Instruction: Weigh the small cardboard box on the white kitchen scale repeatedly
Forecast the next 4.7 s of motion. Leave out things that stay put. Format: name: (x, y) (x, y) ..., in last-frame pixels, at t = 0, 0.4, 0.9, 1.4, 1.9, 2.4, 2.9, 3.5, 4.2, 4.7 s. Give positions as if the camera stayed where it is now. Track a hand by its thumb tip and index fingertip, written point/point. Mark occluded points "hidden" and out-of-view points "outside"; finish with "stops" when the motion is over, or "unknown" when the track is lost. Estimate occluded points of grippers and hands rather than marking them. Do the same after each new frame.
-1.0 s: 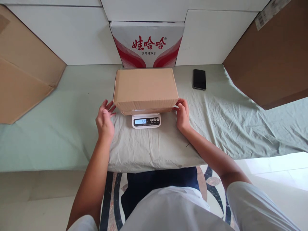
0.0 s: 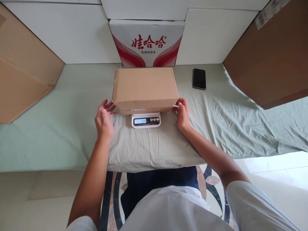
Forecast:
small brown cardboard box: (145, 90) (145, 90) (145, 90) (145, 90) (145, 90) (145, 90) (145, 90) (145, 90) (146, 91) (147, 83)
left hand: (101, 108)/(107, 100) (101, 108)/(107, 100) (102, 108)/(108, 100) (101, 108)/(108, 101) (101, 108)/(107, 100) (101, 108)/(108, 101) (102, 108)/(108, 101) (102, 108)/(108, 101) (128, 111)/(125, 105) (124, 107)/(119, 99)
right hand: (179, 101)/(175, 102) (179, 101)/(176, 102) (179, 101)/(175, 103) (178, 100)/(175, 103) (179, 101)/(175, 104) (179, 101)/(175, 103) (179, 101)/(175, 103) (178, 101)/(175, 104) (169, 108)/(167, 97) (170, 103)/(174, 89)

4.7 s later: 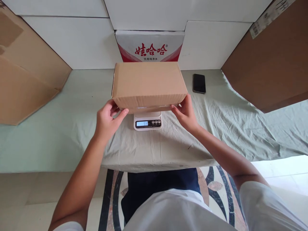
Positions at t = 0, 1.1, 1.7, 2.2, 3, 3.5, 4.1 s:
small brown cardboard box: (149, 87) (147, 76) (147, 76) (146, 76) (146, 76) (146, 71) (147, 86)
left hand: (128, 110)/(122, 102) (134, 86)/(130, 91) (128, 84)/(127, 83) (131, 87)/(128, 83) (132, 87)/(130, 84) (131, 86)/(129, 83) (131, 107)/(118, 104)
right hand: (171, 106)/(175, 93) (158, 87)/(162, 76) (164, 85)/(170, 77) (161, 87)/(164, 80) (160, 88)/(163, 80) (160, 85)/(165, 73) (163, 105)/(167, 85)

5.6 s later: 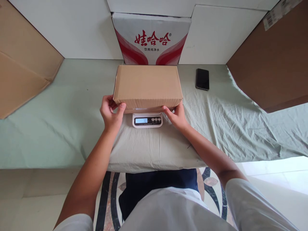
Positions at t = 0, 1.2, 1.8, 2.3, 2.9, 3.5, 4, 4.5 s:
left hand: (124, 104)/(116, 99) (111, 102)/(112, 97) (102, 101)/(110, 96) (98, 100)/(110, 95) (103, 99)/(111, 97) (114, 100)/(112, 98) (114, 99)/(113, 98) unknown
right hand: (163, 108)/(171, 88) (187, 101)/(184, 86) (189, 94)/(182, 94) (188, 94)/(182, 95) (185, 96)/(180, 96) (181, 99)/(177, 99) (181, 98)/(177, 99) (176, 105)/(172, 91)

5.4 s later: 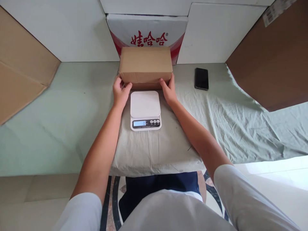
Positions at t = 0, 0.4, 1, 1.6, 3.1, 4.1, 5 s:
small brown cardboard box: (146, 68) (145, 71) (144, 71) (144, 71) (145, 89) stops
left hand: (133, 83)/(127, 79) (133, 83)/(126, 78) (131, 83)/(123, 75) (132, 82)/(126, 82) (127, 113)/(120, 107) (100, 115)/(94, 103) (97, 114)/(97, 103)

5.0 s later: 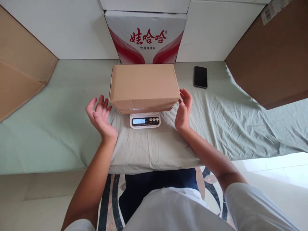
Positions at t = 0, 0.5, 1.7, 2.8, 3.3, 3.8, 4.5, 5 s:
small brown cardboard box: (144, 89) (144, 89) (148, 53) (143, 65) (143, 65) (143, 65) (136, 53) (142, 82)
left hand: (96, 111)/(96, 100) (102, 110)/(100, 99) (132, 76)/(123, 71) unknown
right hand: (181, 104)/(182, 90) (178, 104)/(179, 91) (161, 73)/(172, 57) unknown

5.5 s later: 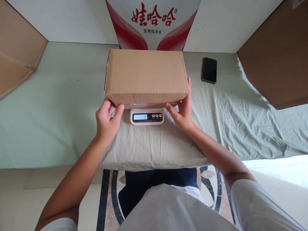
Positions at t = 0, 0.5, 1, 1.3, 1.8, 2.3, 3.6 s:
left hand: (123, 105)/(120, 104) (123, 104)/(119, 97) (104, 102)/(103, 90) (100, 99)/(100, 91) (96, 99)/(98, 90) (96, 96)/(98, 91) (116, 103)/(116, 94)
right hand: (164, 107)/(187, 77) (165, 108)/(189, 78) (189, 99)/(191, 82) (188, 92)/(185, 91) (181, 96)/(185, 95) (182, 98)/(184, 96) (184, 94)/(182, 94)

